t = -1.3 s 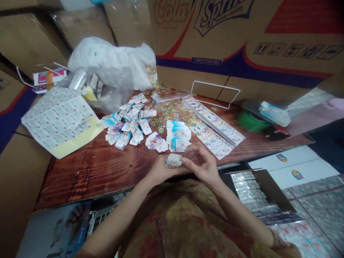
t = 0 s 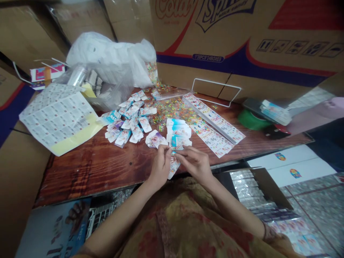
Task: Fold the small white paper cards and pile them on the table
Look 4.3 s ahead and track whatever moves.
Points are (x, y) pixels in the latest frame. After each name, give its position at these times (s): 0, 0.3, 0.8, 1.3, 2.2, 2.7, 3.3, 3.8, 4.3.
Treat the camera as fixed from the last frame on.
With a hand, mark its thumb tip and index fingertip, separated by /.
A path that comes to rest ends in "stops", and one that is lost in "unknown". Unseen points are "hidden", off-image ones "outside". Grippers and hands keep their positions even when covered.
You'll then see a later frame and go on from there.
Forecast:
small white and blue printed paper card: (173, 163) (176, 162) (171, 160) (138, 132) (137, 134) stops
small white and blue printed paper card: (180, 142) (180, 142) (180, 142) (177, 142) (174, 159) (174, 162) (170, 161) (172, 158) (165, 162)
left hand: (170, 150)/(170, 151) (171, 152)/(172, 151) (168, 148)/(171, 148) (148, 125)/(144, 117) (175, 158)/(178, 155) (181, 167)/(181, 173) (177, 168)/(178, 172) (178, 168)/(182, 162) (176, 172)/(174, 163)
right hand: (177, 156)/(175, 154) (178, 152)/(179, 152) (178, 155)/(172, 152) (179, 146)/(180, 137) (178, 154)/(174, 147) (178, 149)/(178, 149) (172, 159)/(170, 156) (173, 160)/(173, 164) (172, 169)/(172, 157)

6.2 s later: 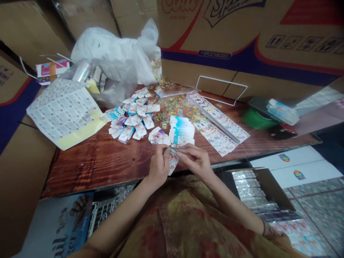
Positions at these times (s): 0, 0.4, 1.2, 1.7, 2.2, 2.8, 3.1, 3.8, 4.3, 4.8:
small white and blue printed paper card: (173, 161) (173, 161) (170, 163) (122, 111) hidden hidden hidden hidden hidden hidden
small white and blue printed paper card: hidden hidden (183, 142) (182, 141) (185, 139) (178, 142) (178, 146) (176, 150) (171, 156) (172, 149)
left hand: (168, 150)/(169, 150) (168, 152)/(169, 151) (165, 151)/(168, 149) (132, 110)/(125, 101) (179, 149)/(175, 147) (179, 146)/(179, 147) (178, 149)/(177, 149) (186, 157)/(182, 166) (181, 163)/(178, 168) (178, 163)/(178, 168)
right hand: (178, 155)/(174, 152) (177, 155)/(174, 150) (175, 160)/(169, 153) (182, 145)/(183, 138) (188, 139)/(188, 134) (182, 143)/(183, 132) (185, 138)/(181, 136) (183, 140)/(185, 135) (175, 152)/(173, 146) (174, 153)/(175, 154)

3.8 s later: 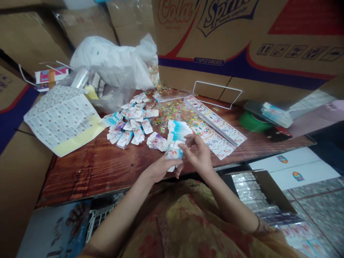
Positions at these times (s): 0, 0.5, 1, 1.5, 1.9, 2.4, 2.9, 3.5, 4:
small white and blue printed paper card: (174, 155) (169, 161) (170, 154) (170, 153) (170, 157) (165, 166) (166, 161) (167, 159) (166, 163)
left hand: (184, 162)/(180, 171) (179, 168)/(177, 173) (177, 168)/(176, 173) (178, 170)/(178, 168) (178, 172)/(175, 167) (178, 178)/(172, 173) (180, 168)/(178, 158) (170, 157)/(160, 149) (160, 154)/(164, 154)
right hand: (181, 144)/(183, 139) (174, 156)/(171, 151) (172, 158)/(173, 159) (170, 162)/(173, 161) (171, 165)/(172, 162) (175, 162)/(171, 160) (175, 158)/(168, 157) (172, 154)/(172, 147) (170, 157)/(169, 155)

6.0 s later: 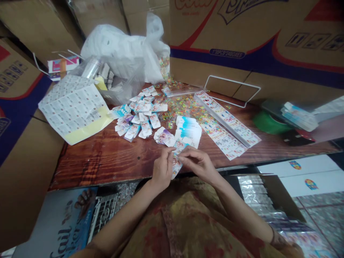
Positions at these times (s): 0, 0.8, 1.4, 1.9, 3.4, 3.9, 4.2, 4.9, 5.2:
small white and blue printed paper card: (176, 165) (147, 92) stops
small white and blue printed paper card: (181, 145) (180, 148) (178, 148) (176, 148) (177, 148) (179, 159) (181, 161) (191, 167) (188, 178)
right hand: (180, 159)/(178, 162) (191, 144)/(190, 140) (177, 148)/(181, 144) (178, 147)/(182, 140) (178, 147)/(180, 141) (178, 151)/(178, 153) (182, 155)/(179, 159) (191, 171)/(191, 176) (197, 176)/(196, 172)

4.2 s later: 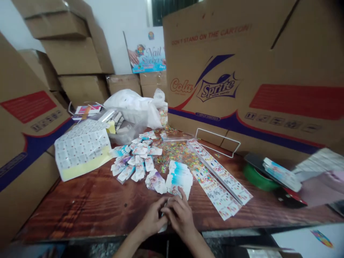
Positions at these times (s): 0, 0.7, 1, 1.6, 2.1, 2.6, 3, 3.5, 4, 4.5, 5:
small white and blue printed paper card: (164, 214) (172, 222) (167, 237) (160, 230) (159, 238) (160, 239) (153, 234) (122, 149) hidden hidden hidden
small white and blue printed paper card: hidden hidden hidden hidden (171, 195) (171, 195) (171, 195) (176, 187) (175, 191) (167, 217) (160, 229)
left hand: (170, 215)/(176, 202) (174, 234)/(178, 232) (178, 251)/(172, 246) (169, 245)/(162, 232) (154, 220)/(159, 220) (156, 222)/(158, 214) (152, 213)/(157, 213) (127, 150)/(124, 144) (168, 207)/(168, 199) (170, 218)/(173, 213) (169, 239)/(169, 239)
right hand: (166, 206)/(163, 210) (172, 228)/(172, 236) (176, 236)/(176, 229) (157, 226)/(163, 225) (165, 228)/(159, 221) (163, 227)/(162, 223) (160, 229)/(155, 218) (178, 192)/(182, 182) (181, 191)/(182, 192) (171, 212)/(170, 200) (165, 230)/(162, 236)

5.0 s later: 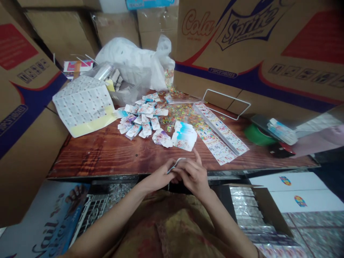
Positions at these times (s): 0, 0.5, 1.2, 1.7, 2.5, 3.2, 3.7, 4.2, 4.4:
small white and blue printed paper card: (175, 165) (174, 173) (175, 173) (174, 176) (168, 166) (137, 107) stops
small white and blue printed paper card: (183, 141) (183, 141) (183, 141) (183, 141) (183, 141) (184, 143) (183, 148) (184, 148) (185, 147)
left hand: (179, 174)/(179, 174) (186, 185)/(178, 182) (173, 161)/(176, 163) (171, 164)/(172, 164) (165, 153)/(167, 152) (176, 149)/(174, 143) (182, 151)/(179, 148) stops
right hand: (177, 167)/(175, 171) (179, 170)/(181, 164) (183, 166)/(178, 165) (179, 169)/(176, 165) (177, 162)/(172, 152) (185, 145)/(187, 140) (188, 148)/(190, 150) (190, 147)/(192, 151) (191, 148)/(194, 152)

